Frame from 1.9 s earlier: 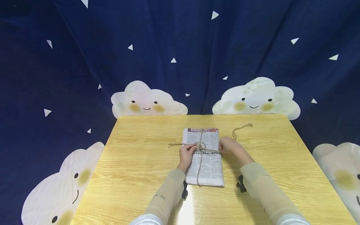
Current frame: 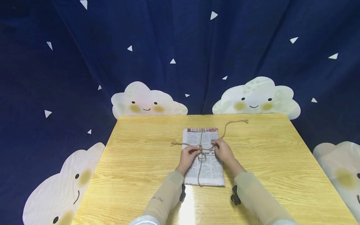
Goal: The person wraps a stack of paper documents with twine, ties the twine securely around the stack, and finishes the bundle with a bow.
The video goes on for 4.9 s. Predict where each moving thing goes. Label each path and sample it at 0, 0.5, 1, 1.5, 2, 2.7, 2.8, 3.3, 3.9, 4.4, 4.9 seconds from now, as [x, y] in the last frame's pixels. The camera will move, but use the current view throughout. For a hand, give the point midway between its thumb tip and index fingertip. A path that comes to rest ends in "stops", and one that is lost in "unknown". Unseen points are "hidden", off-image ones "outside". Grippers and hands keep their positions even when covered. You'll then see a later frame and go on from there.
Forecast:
left hand: [201, 150] [200, 149] [198, 146] [205, 147] [206, 150] [195, 148] [193, 147] [187, 147] [182, 147] [182, 147] [186, 145]
right hand: [215, 143] [205, 157] [205, 162] [206, 163] [209, 161] [216, 148] [217, 148] [219, 145] [220, 143] stops

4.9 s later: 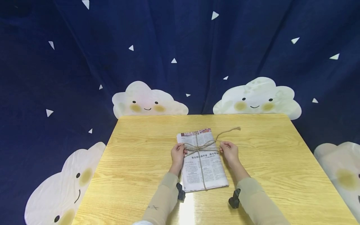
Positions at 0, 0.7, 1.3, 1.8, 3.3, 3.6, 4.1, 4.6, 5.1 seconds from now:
left hand: [186, 145] [189, 146] [181, 144] [180, 144] [194, 154] [194, 153] [194, 148] [182, 143] [168, 103]
right hand: [222, 143] [223, 143] [226, 143] [226, 143] [214, 160] [215, 158] [216, 154] [225, 146] [249, 97]

